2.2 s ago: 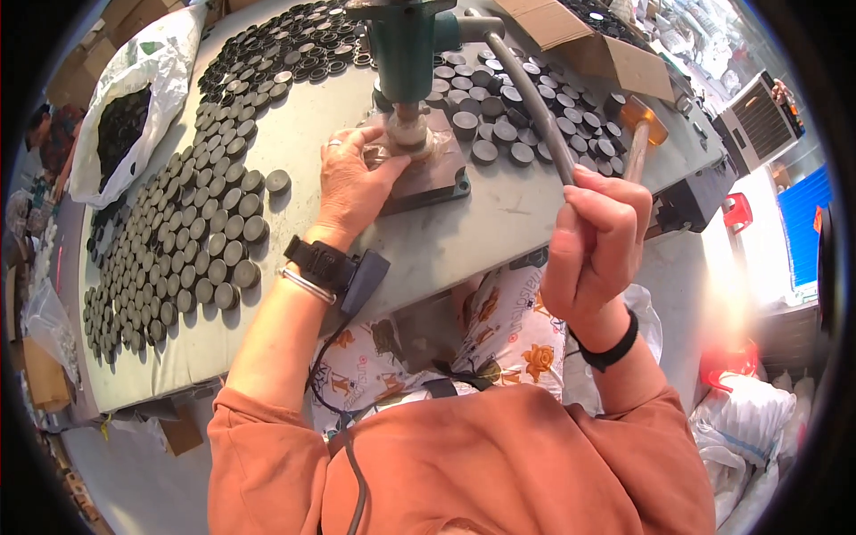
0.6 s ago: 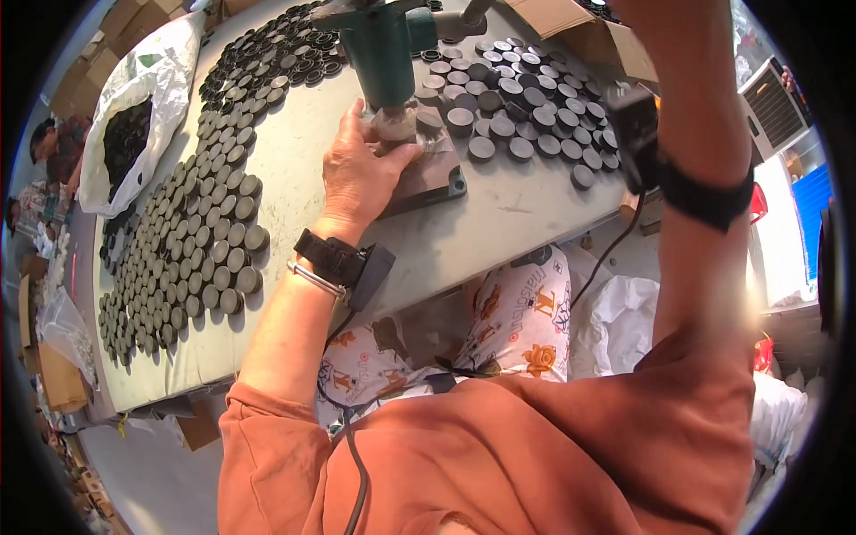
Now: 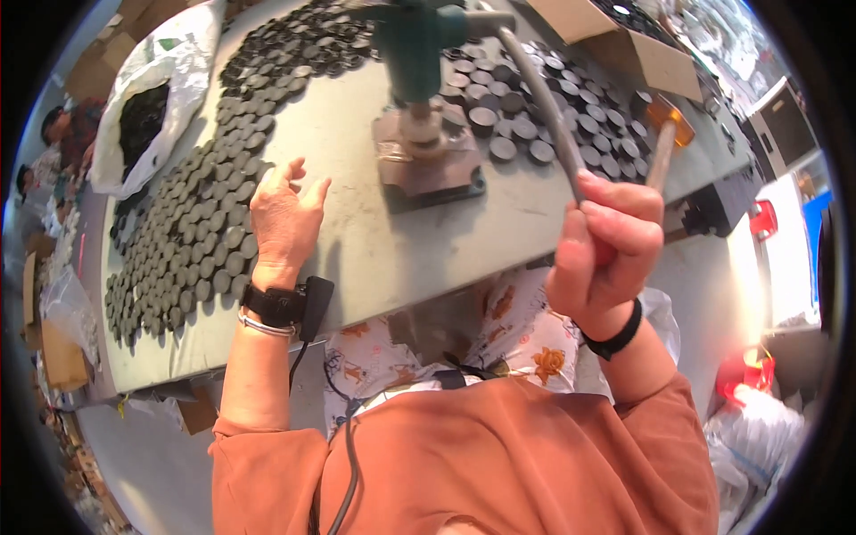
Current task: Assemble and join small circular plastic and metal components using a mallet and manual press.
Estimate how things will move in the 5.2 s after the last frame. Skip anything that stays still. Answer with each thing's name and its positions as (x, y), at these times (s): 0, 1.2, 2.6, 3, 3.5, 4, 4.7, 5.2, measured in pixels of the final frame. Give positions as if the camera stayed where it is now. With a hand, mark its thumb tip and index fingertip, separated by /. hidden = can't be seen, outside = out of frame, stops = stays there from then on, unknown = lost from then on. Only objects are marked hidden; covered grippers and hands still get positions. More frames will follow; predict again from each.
metal press lever with red knob: (546, 104) hidden (554, 108) (560, 73) outside (550, 8) (549, 104) (559, 34)
round black cap: hidden (280, 202) (280, 202) (281, 200) (319, 176) (416, 140) hidden hidden
left hand: (323, 183)/(300, 159) (424, 153)/(400, 113) (416, 155)/(368, 104) (287, 211)/(262, 199) (324, 183)/(304, 155) (438, 147)/(401, 103) (344, 181)/(316, 148) (291, 234)/(274, 211)

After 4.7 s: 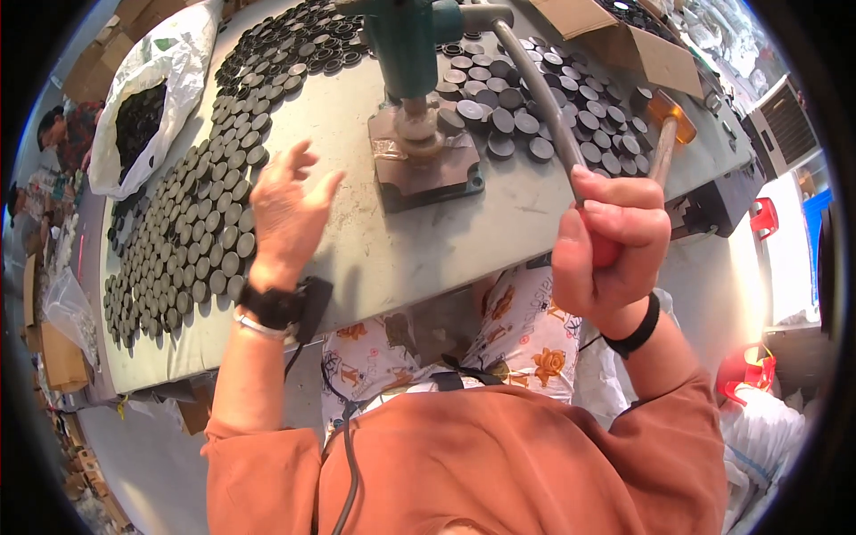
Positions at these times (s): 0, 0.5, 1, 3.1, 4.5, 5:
metal press lever with red knob: (542, 94) (550, 21) outside hidden outside outside
round black cap: (270, 226) (272, 225) (401, 138) hidden hidden hidden
round black cap: hidden hidden hidden hidden (262, 147) (382, 144)
left hand: (336, 179)/(307, 147) (283, 235)/(266, 212) (410, 152)/(381, 113) (412, 150)/(386, 106) (286, 152)/(262, 146) (377, 152)/(363, 124)
right hand: (565, 210)/(599, 204) (673, 29)/(658, 13) unknown

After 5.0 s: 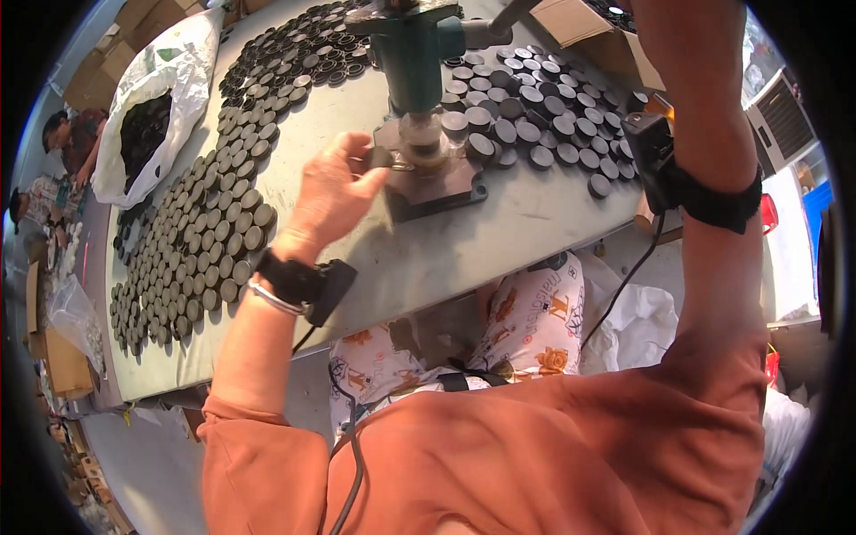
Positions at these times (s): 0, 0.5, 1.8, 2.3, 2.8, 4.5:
metal press lever with red knob: (515, 12) (515, 19) (491, 14) (489, 26) (528, 76) hidden
round black cap: (379, 159) (409, 148) hidden hidden hidden hidden
round black cap: (265, 215) (265, 215) (333, 184) (399, 153) hidden hidden
round black cap: hidden hidden hidden hidden (466, 205) (527, 207)
left hand: (374, 168)/(359, 141) (427, 156)/(380, 107) (345, 194)/(333, 171) (419, 159)/(398, 141) (416, 167)/(382, 133) (508, 210)/(504, 172)
right hand: outside outside outside outside (593, 137)/(618, 132) unknown

